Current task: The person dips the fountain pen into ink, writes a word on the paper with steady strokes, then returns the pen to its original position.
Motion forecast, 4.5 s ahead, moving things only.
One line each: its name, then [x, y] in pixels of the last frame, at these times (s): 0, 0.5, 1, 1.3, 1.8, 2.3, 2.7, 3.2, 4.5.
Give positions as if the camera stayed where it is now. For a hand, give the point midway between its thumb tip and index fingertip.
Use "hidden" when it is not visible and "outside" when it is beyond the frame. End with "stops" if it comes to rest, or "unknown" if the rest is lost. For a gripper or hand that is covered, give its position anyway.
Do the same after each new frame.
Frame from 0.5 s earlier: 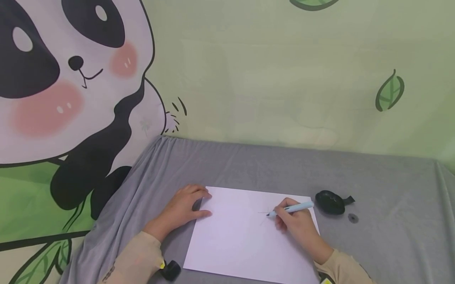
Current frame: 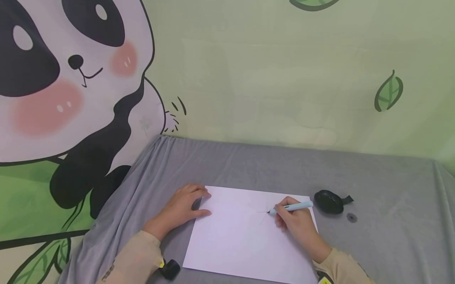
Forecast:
light blue fountain pen: [291, 208] [289, 208] [289, 208] [290, 208] [292, 209] [295, 210] [297, 212] [300, 213] [306, 216]
right hand: [269, 204] [270, 203] [270, 204] [270, 204] [272, 205] [275, 206] [276, 207] [279, 209] [284, 212]

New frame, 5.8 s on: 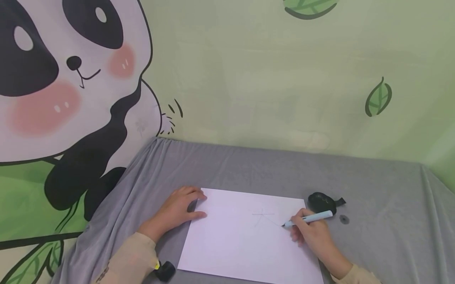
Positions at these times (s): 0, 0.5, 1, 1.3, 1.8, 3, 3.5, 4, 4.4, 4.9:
light blue fountain pen: [308, 219] [308, 218] [316, 211] [324, 207] [338, 201] [355, 206] [352, 208] [348, 209] [345, 210] [345, 216]
right hand: [285, 214] [285, 211] [290, 204] [298, 197] [319, 188] [340, 196] [335, 198] [334, 202] [334, 207] [333, 210]

